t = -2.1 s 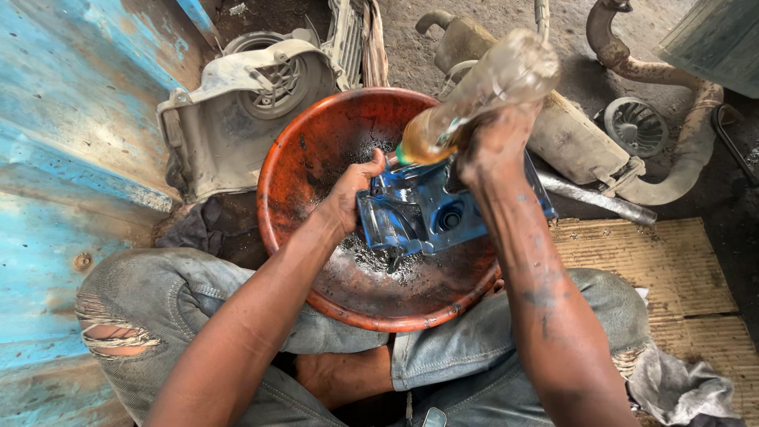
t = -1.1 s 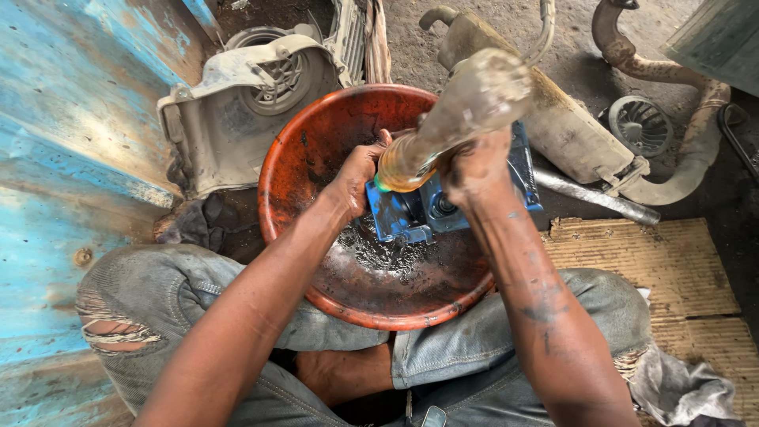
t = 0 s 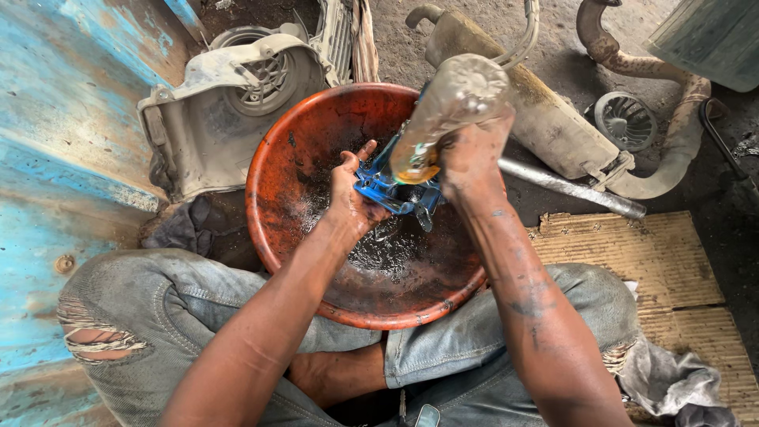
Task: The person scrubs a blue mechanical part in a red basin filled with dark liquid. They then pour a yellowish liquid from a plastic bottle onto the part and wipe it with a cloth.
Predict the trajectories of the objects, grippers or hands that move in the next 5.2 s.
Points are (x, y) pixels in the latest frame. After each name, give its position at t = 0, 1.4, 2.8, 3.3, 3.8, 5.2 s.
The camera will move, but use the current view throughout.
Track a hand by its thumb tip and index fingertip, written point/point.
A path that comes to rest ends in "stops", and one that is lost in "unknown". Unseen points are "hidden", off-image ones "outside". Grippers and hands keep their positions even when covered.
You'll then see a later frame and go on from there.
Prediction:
blue metal mechanical part: (394, 187) (387, 164) (391, 200) (387, 189) (391, 189) (395, 205)
clear plastic bottle with green cap: (448, 116) (450, 118) (440, 121) (424, 134) (434, 122) (420, 128)
left hand: (347, 154)/(376, 141) (357, 112)/(366, 103) (351, 127)/(400, 149) (360, 168)/(370, 173) (362, 173)/(370, 171) (376, 119)/(383, 150)
right hand: (448, 103)/(444, 101) (443, 107)/(438, 104) (430, 124)/(437, 87) (415, 138)/(419, 115) (431, 126)/(431, 102) (408, 133)/(424, 99)

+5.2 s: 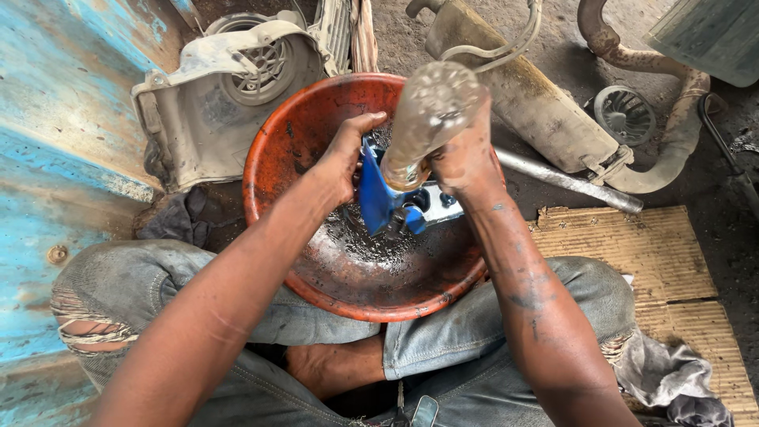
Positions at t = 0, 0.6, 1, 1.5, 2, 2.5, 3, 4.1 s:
blue metal mechanical part: (397, 199) (402, 208) (405, 211) (407, 209) (402, 201) (385, 191) stops
clear plastic bottle with green cap: (427, 122) (474, 98) (462, 95) (471, 100) (470, 103) (471, 111) (450, 128) (474, 107)
left hand: (381, 112)/(386, 144) (384, 117)/(406, 139) (371, 140)/(406, 177) (369, 145)/(398, 182) (372, 134)/(387, 146) (360, 128)/(375, 120) (380, 137)/(382, 115) (345, 124)/(355, 140)
right hand: (415, 127)/(433, 93) (492, 71)/(487, 65) (477, 84)/(480, 61) (471, 95)/(473, 81) (478, 92)/(493, 83) (488, 87)/(490, 74) (468, 103)/(483, 81) (475, 94)/(473, 85)

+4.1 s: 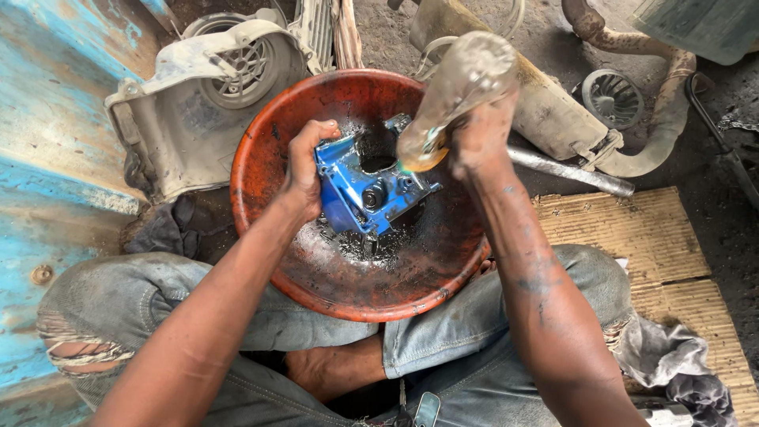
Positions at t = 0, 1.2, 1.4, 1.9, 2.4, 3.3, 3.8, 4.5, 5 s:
blue metal mechanical part: (370, 187) (367, 216) (364, 218) (356, 197) (349, 185) (355, 173) (359, 182) (358, 173) (343, 162)
clear plastic bottle with green cap: (457, 98) (520, 77) (524, 76) (497, 94) (514, 75) (507, 91) (514, 99) (522, 91) (518, 101)
left hand: (327, 123)/(338, 139) (324, 151)/(344, 157) (330, 168)/(340, 158) (317, 148)/(332, 143) (308, 134)/(319, 140) (310, 140)/(317, 127) (307, 155)/(319, 138) (309, 149)/(314, 126) (325, 152)/(319, 116)
right hand: (456, 85)/(454, 77) (514, 74)/(532, 64) (517, 68)/(531, 57) (496, 72)/(492, 63) (518, 63)/(503, 55) (512, 89)/(512, 79) (509, 83)/(499, 73) (537, 82)/(535, 71) (548, 77)/(518, 75)

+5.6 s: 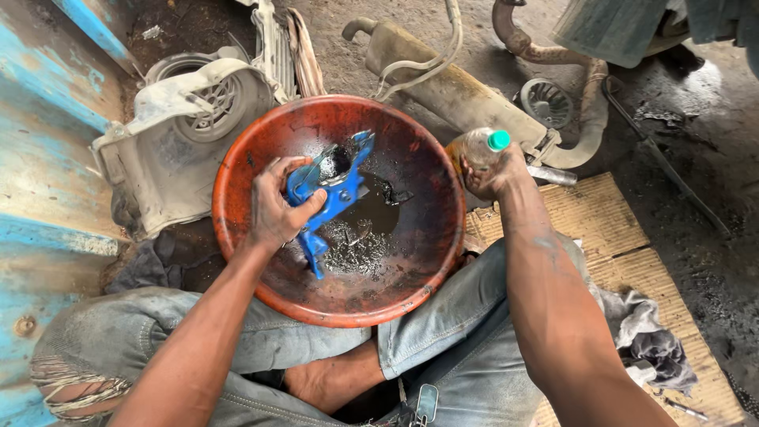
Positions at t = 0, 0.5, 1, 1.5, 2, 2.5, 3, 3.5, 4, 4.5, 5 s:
blue metal mechanical part: (330, 193) (353, 198) (371, 177) (308, 193) stops
clear plastic bottle with green cap: (477, 154) (483, 170) stops
light grey cloth rag: (629, 316) (629, 316) (629, 316) (572, 166) (414, 135) (387, 116) (391, 118) (388, 131) (382, 180) (382, 151) (395, 205)
left hand: (320, 193)/(309, 163) (348, 226)/(335, 168) (370, 207)/(361, 181) (381, 109)/(389, 127) (373, 70)/(406, 82) (325, 104)/(384, 102) (349, 117)/(393, 118) (399, 144)/(417, 157) (403, 183)/(387, 171) (350, 95)/(371, 110) (371, 139)/(385, 144)
right hand: (498, 133)/(467, 145) (497, 146)/(464, 163) (574, 197)/(556, 212) (557, 78)/(561, 87) (412, 67)/(405, 65) (383, 152)/(380, 126) (379, 163)/(389, 138) (393, 168)/(391, 159) (383, 145)/(368, 146) (439, 100)/(403, 109) (375, 185)/(368, 159)

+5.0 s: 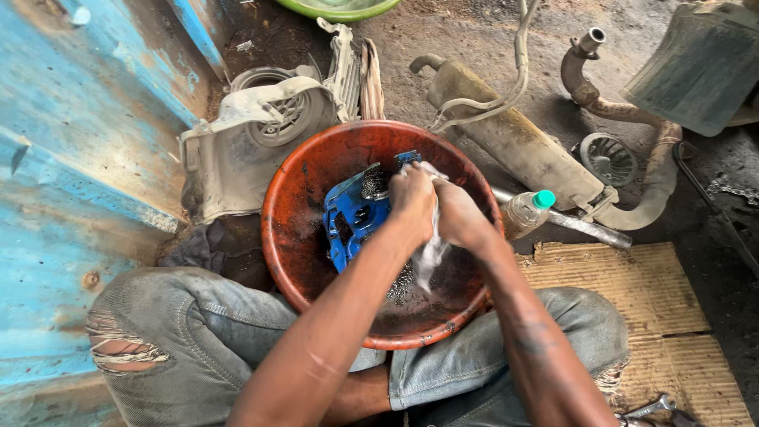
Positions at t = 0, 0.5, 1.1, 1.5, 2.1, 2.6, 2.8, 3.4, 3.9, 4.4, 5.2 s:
blue metal mechanical part: (361, 213) (361, 213) (361, 213) (361, 213) (329, 201) (312, 205) (308, 186) (295, 189) (309, 187) (318, 184) (344, 114)
light grey cloth rag: (431, 231) (475, 168) (407, 200) (459, 173) (355, 177) (363, 175) (368, 160) (396, 190) (422, 206) (428, 202) (385, 181)
left hand: (417, 165)/(431, 171) (467, 160)/(475, 154) (352, 137)/(416, 132) (366, 197)/(338, 173) (340, 191)/(335, 191) (343, 203)/(343, 200) (351, 198)/(351, 196) (334, 184)/(330, 173) (337, 189)/(335, 179) (320, 177)/(323, 158) (386, 197)/(388, 199)
right hand: (414, 208)/(411, 183) (481, 148)/(478, 125) (407, 192)/(405, 165) (472, 134)/(456, 150) (353, 139)/(376, 154) (364, 144)/(376, 149) (378, 137)/(380, 123) (383, 183)/(370, 168) (416, 180)/(405, 182) (431, 171)/(429, 175) (377, 163)/(389, 154)

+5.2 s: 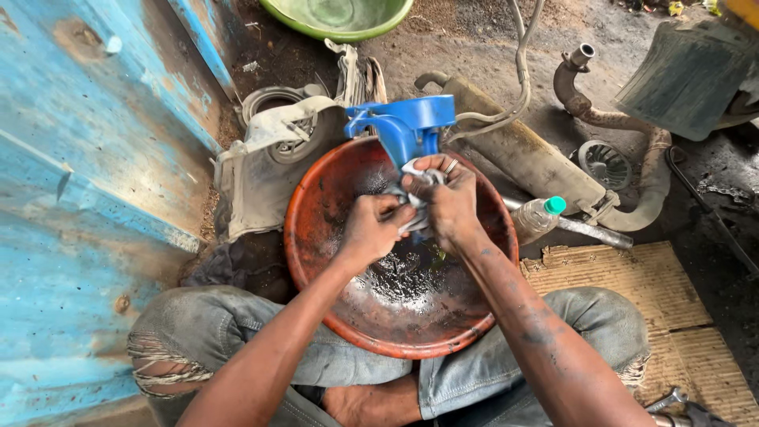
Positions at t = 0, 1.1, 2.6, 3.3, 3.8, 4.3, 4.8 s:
blue metal mechanical part: (406, 136) (380, 175) (380, 199) (389, 182) (380, 186) (375, 197) (387, 214)
light grey cloth rag: (420, 196) (388, 211) (414, 117) (420, 142) (456, 194) (422, 194) (430, 226)
left hand: (415, 211)/(414, 213) (350, 170)/(374, 182) (359, 172)/(370, 190) (377, 172)/(384, 188) (345, 162)/(355, 172) (387, 196)/(360, 210) (399, 223)/(379, 222)
right hand: (405, 179)/(417, 170) (394, 203)/(382, 184) (402, 163)/(399, 145) (433, 126)/(447, 118) (466, 138)/(472, 143) (413, 180)/(415, 147) (424, 135)/(414, 113)

